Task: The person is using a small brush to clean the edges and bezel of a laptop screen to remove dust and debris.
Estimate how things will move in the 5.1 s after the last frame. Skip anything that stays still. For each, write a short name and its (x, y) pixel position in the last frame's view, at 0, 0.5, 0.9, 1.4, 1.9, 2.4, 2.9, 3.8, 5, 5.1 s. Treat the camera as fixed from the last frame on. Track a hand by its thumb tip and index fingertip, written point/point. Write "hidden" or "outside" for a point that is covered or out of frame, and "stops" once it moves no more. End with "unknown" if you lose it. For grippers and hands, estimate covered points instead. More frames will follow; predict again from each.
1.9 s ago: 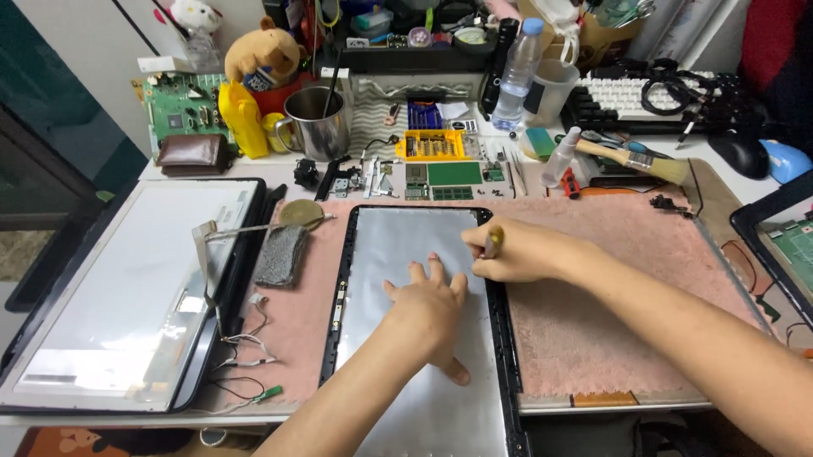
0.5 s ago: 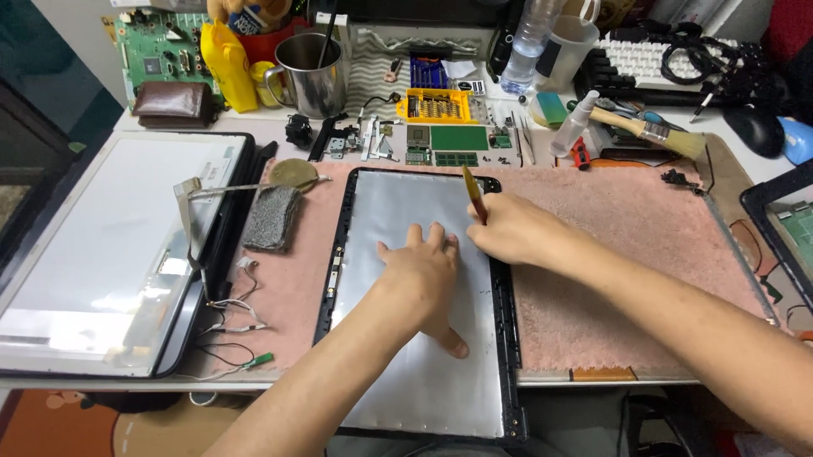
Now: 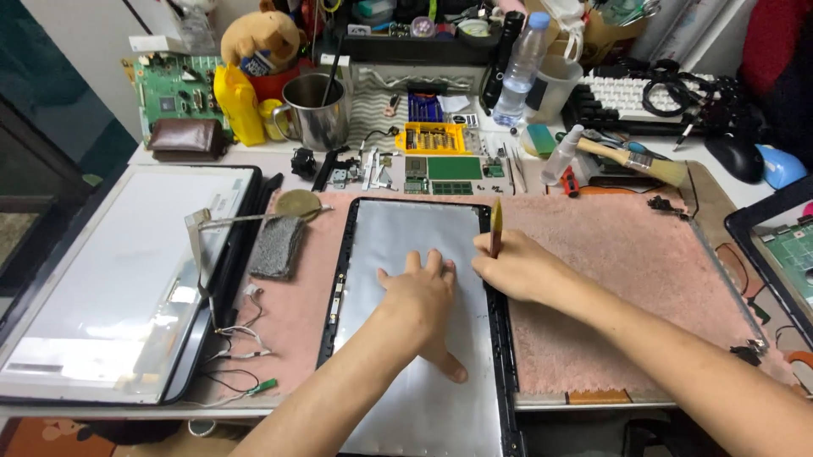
small brush with red and yellow handle: (495, 236) (520, 259) (524, 244) (526, 294) (632, 247) (603, 248) (562, 269) (538, 271) (533, 325) (534, 299)
left hand: (422, 360)/(453, 272) (467, 382)/(447, 262) (470, 382)/(449, 262) (470, 400)/(450, 261) (475, 391)/(458, 271) (478, 380)/(457, 266) (477, 382)/(455, 263) (479, 388)/(454, 267) (474, 383)/(453, 268) (474, 380)/(453, 267)
right hand: (486, 266)/(493, 274) (489, 279)/(506, 284) (493, 257)/(512, 266) (497, 288)/(519, 289) (546, 233)/(540, 223) (531, 268)/(525, 254) (504, 298)/(502, 293) (495, 300)/(495, 297) (506, 338)/(510, 338) (502, 323)/(514, 328)

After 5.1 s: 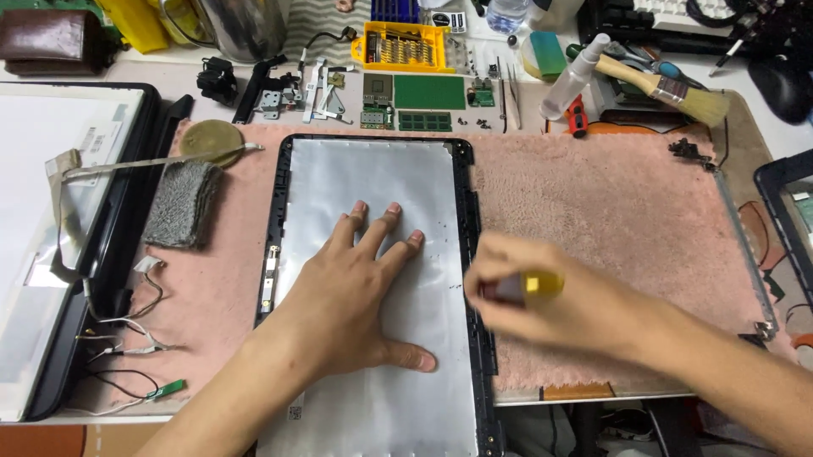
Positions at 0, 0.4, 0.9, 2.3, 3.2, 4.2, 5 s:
small brush with red and yellow handle: (514, 288) (512, 326) (530, 325) (512, 216) (511, 270) (530, 272) (518, 239)
right hand: (472, 317)/(486, 323) (467, 332)/(478, 337) (476, 337)/(474, 340) (464, 241)/(468, 242) (473, 276)/(474, 264) (476, 275)/(497, 274) (464, 264)/(463, 265)

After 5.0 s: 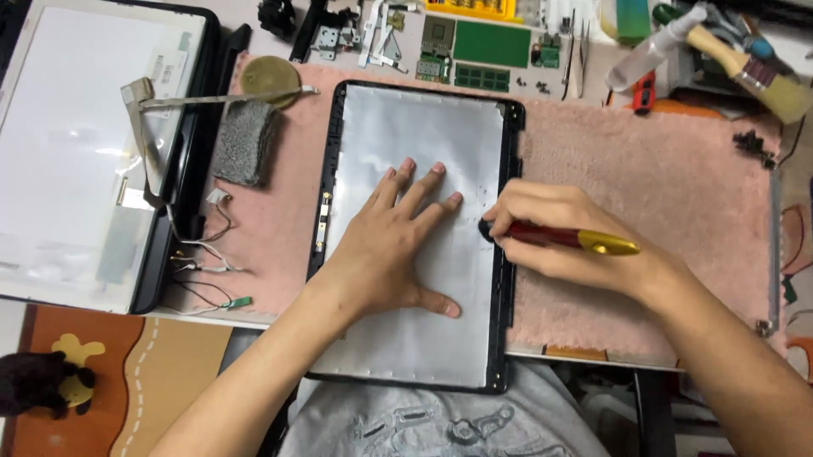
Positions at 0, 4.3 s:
small brush with red and yellow handle: (556, 236) (612, 197)
right hand: (502, 249)/(501, 250) (539, 218)/(524, 195)

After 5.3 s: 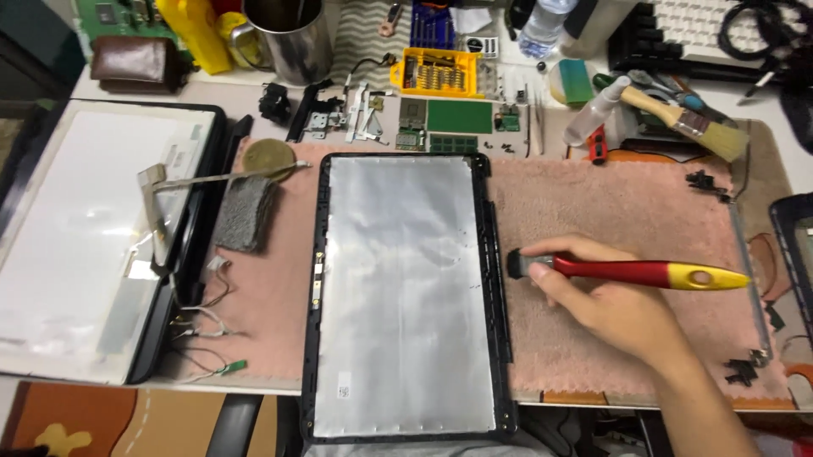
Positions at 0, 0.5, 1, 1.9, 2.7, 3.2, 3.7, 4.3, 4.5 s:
small brush with red and yellow handle: (625, 272) (556, 300) (534, 306) (538, 278) (569, 289) (507, 308) (497, 306) (514, 321) (516, 326)
right hand: (532, 272)/(520, 257) (494, 288)/(480, 273) (490, 310)/(477, 298) (490, 297)/(478, 286) (502, 293)/(492, 281) (480, 312)/(478, 325) (475, 320)/(475, 328) (476, 332)/(488, 349) (472, 335)/(488, 351)

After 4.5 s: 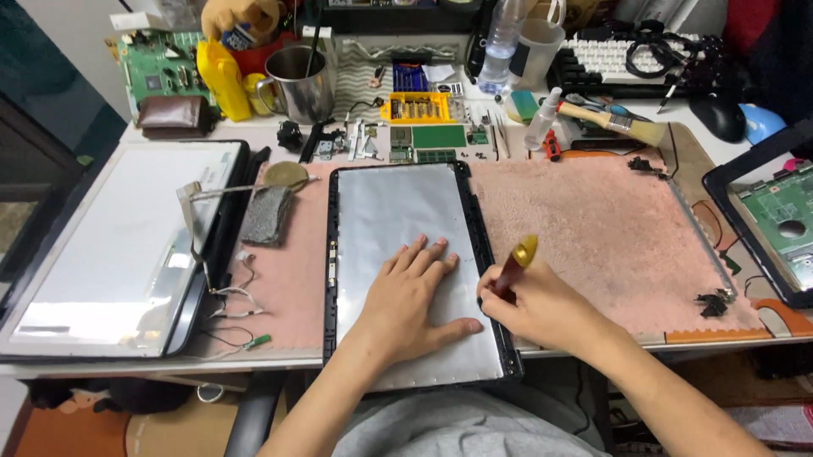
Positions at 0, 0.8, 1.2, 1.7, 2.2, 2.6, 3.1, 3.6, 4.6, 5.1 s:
small brush with red and yellow handle: (509, 273) (569, 268) (612, 246) (607, 239) (560, 253) (591, 271) (577, 291) (563, 320) (608, 272) (634, 268)
left hand: (479, 328)/(454, 258) (482, 328)/(457, 261) (476, 316)/(476, 297) (605, 449)/outside (627, 444)/(619, 445) (498, 367)/(474, 288) (490, 373)/(456, 266) stops
right hand: (473, 287)/(490, 302) (507, 290)/(502, 289) (534, 252)/(525, 242) (529, 255)/(518, 250) (507, 273)/(495, 267) (511, 273)/(505, 242) (508, 295)/(504, 287) (499, 298)/(514, 296) (529, 263)/(535, 244) (558, 265)/(574, 238)

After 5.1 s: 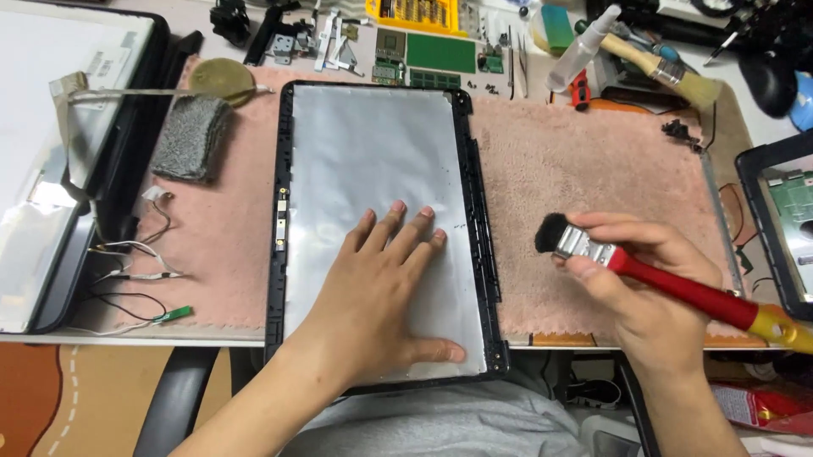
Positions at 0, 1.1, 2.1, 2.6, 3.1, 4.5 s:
small brush with red and yellow handle: (673, 286) (567, 245) (527, 315) (573, 326) (569, 339) (557, 294)
left hand: (464, 365)/(439, 234) (467, 366)/(427, 208) stops
right hand: (572, 261)/(601, 230) (481, 243)/(488, 229) (483, 312)/(481, 304) (496, 323)/(497, 311) (501, 321)/(507, 323) (505, 309)/(513, 301)

